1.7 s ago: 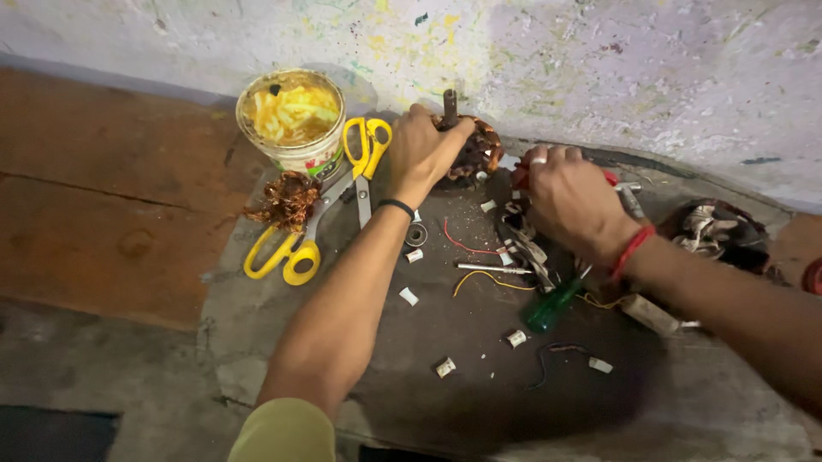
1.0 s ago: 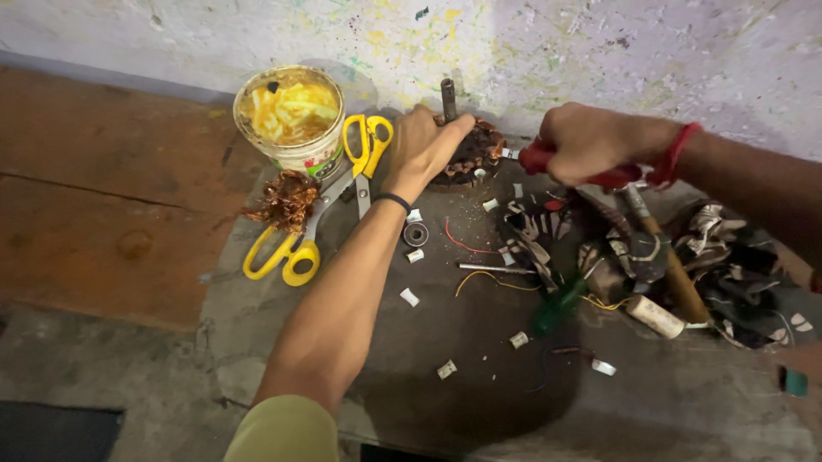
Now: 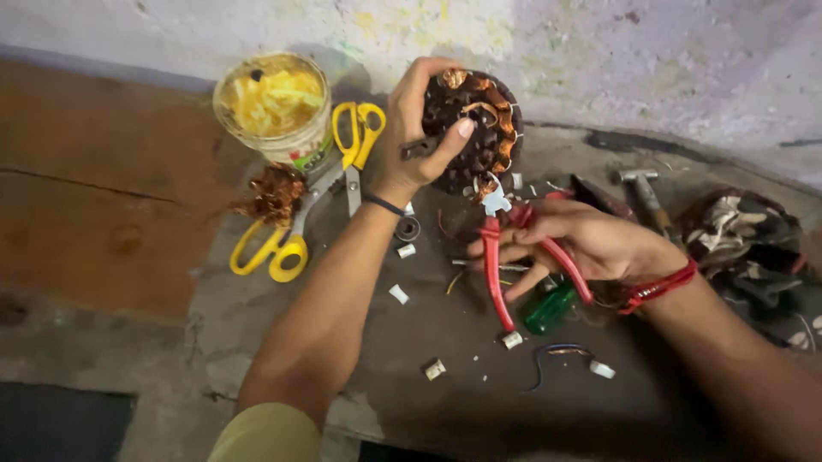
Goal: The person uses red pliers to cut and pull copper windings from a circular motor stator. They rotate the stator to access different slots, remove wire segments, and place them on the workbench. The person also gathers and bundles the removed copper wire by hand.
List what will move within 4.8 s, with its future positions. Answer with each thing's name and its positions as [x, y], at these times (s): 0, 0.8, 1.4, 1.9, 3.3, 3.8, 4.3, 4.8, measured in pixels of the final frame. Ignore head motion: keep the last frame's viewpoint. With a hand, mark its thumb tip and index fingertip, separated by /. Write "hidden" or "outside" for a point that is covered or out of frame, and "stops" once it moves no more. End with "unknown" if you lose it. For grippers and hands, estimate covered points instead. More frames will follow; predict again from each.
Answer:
circular motor stator with copper windings: [467, 130] [454, 150] [443, 134] [448, 140] [442, 137] [443, 118] [432, 116] [431, 134]
red-handled cutting pliers: [514, 241] [507, 247] [512, 224] [522, 232] [515, 218] [513, 205] [510, 184] [513, 225]
left hand: [470, 125]/[453, 72] [457, 122]/[454, 84] [435, 106]/[428, 78] [442, 116]/[439, 75] [434, 109]/[426, 84] [429, 106]/[417, 47] [434, 96]/[405, 51] [421, 114]/[423, 60]
right hand: [536, 240]/[504, 238] [514, 255]/[490, 248] [517, 270]/[490, 248] [543, 262]/[500, 230] [526, 239]/[493, 229] [502, 240]/[498, 222] [516, 212]/[529, 214] [509, 241]/[488, 236]

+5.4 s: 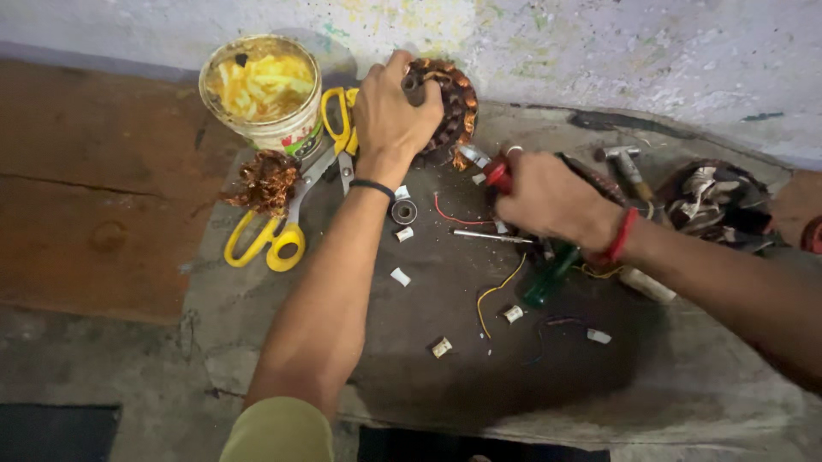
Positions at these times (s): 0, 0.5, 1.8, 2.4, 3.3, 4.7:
circular motor stator with copper windings: [435, 112] [446, 110] [486, 144] stops
red-handled cutting pliers: [501, 173] [513, 188] [604, 173] [611, 205] [708, 193] [708, 193]
small dark patterned rag: [539, 237] [539, 237] [539, 237] [539, 237] [533, 204] [617, 132]
small clump of copper wire: [461, 155] [469, 161] [550, 113] hidden hidden hidden
left hand: [427, 80]/[411, 62] [433, 86]/[424, 46] [410, 28]/[525, 3] [504, 123]/[511, 105] [545, 116]/[564, 80] [502, 77]/[602, 74]
right hand: [507, 197]/[512, 179] [502, 209]/[497, 208] [547, 185]/[527, 160] [542, 203]/[530, 176] [529, 224]/[546, 197] [588, 157]/[628, 121]

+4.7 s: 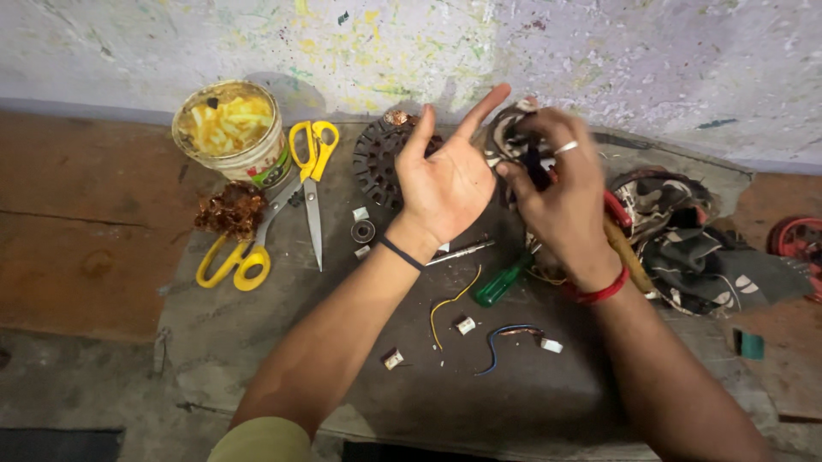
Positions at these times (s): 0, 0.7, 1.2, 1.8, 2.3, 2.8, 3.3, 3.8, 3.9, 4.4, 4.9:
small dark patterned rag: [519, 144] [475, 202] [496, 180] [461, 202] [485, 166] [456, 201] [446, 215] [448, 232] [437, 228] [456, 212] [459, 202]
left hand: [423, 101]/[507, 92] [392, 96]/[470, 59] [388, 95]/[474, 61] [375, 94]/[467, 58] [405, 105]/[511, 102] [417, 118]/[509, 130] [413, 106]/[523, 120] [401, 104]/[509, 110] [395, 98]/[503, 105] [421, 109]/[503, 120] [421, 106]/[521, 119]
right hand: [506, 169]/[529, 133] [473, 197]/[474, 186] [487, 184]/[490, 174] [467, 205]/[465, 189] [492, 178]/[497, 158] [475, 220]/[461, 203] [455, 219]/[448, 198] [465, 223]/[449, 210] [453, 228]/[437, 215] [462, 199]/[461, 187] [480, 194]/[469, 179]

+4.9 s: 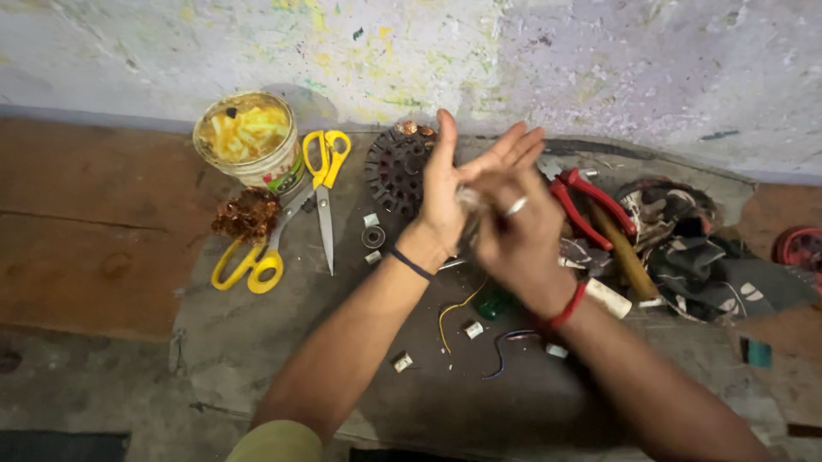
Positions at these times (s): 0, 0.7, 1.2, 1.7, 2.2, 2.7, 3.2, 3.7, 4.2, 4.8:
small dark patterned rag: [470, 208] [529, 160] [557, 172] [555, 172] [555, 167] [486, 209] [478, 214] [545, 171] [533, 171] [559, 159]
left hand: [434, 117]/[529, 129] [413, 121]/[510, 84] [412, 116]/[501, 80] [513, 209]/[547, 115] [456, 138]/[511, 94] [438, 129]/[493, 98] [438, 125]/[499, 101] [463, 128]/[537, 113] [462, 142]/[523, 123] [445, 126]/[531, 105]
right hand: [491, 200]/[480, 186] [512, 168]/[532, 142] [567, 137]/[553, 143] [544, 160]/[534, 167] [563, 141]/[584, 121] [502, 191]/[493, 176] [494, 205]/[476, 189] [551, 153]/[564, 142] [535, 171]/[539, 162] [560, 146]/[568, 144]

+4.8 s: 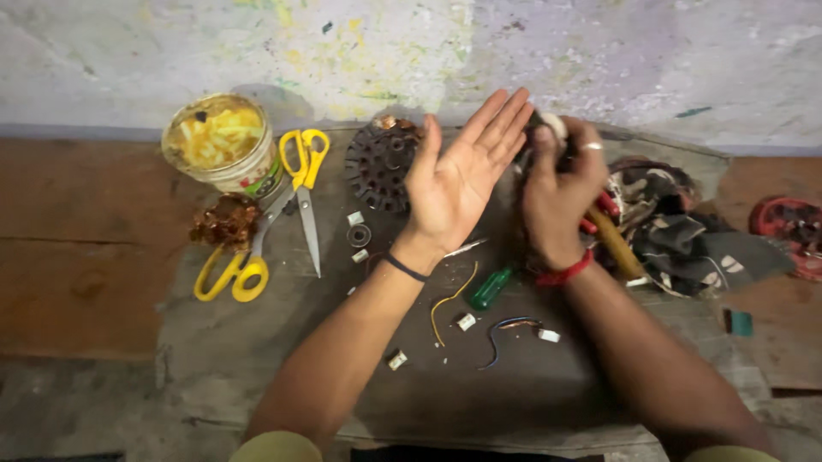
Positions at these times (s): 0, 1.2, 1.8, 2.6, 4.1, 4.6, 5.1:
small dark patterned rag: [542, 144] [509, 161] [576, 135] [514, 168] [508, 196] [520, 174] [531, 180]
left hand: [426, 117]/[511, 91] [437, 124]/[524, 147] [470, 136]/[561, 167] [435, 125]/[537, 140] [501, 172]/[549, 175] [486, 142]/[535, 158] [513, 183]/[545, 182]
right hand: [542, 131]/[550, 128] [523, 144]/[534, 124] [576, 111]/[582, 102] [522, 152]/[538, 148] [521, 182]/[517, 168] [513, 169]/[520, 132] [536, 164]/[524, 161]

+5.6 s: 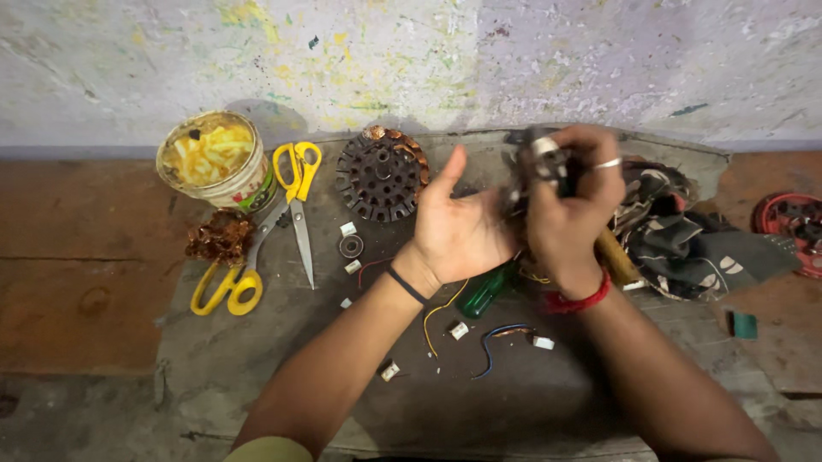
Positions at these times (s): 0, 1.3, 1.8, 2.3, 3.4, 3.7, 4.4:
small dark patterned rag: [537, 167] [466, 206] [478, 178] [484, 176] [522, 173] [495, 206] [461, 273]
left hand: [455, 147]/[535, 173] [465, 146]/[535, 179] [388, 116]/[497, 112] [398, 118]/[500, 110] [397, 138]/[375, 53] [411, 179]/[392, 105] [430, 163]/[373, 94]
right hand: [534, 151]/[551, 141] [482, 210]/[466, 191] [488, 195]/[468, 167] [494, 182]/[479, 151] [514, 150]/[529, 135] [489, 174]/[494, 174] [415, 207]/[421, 192]

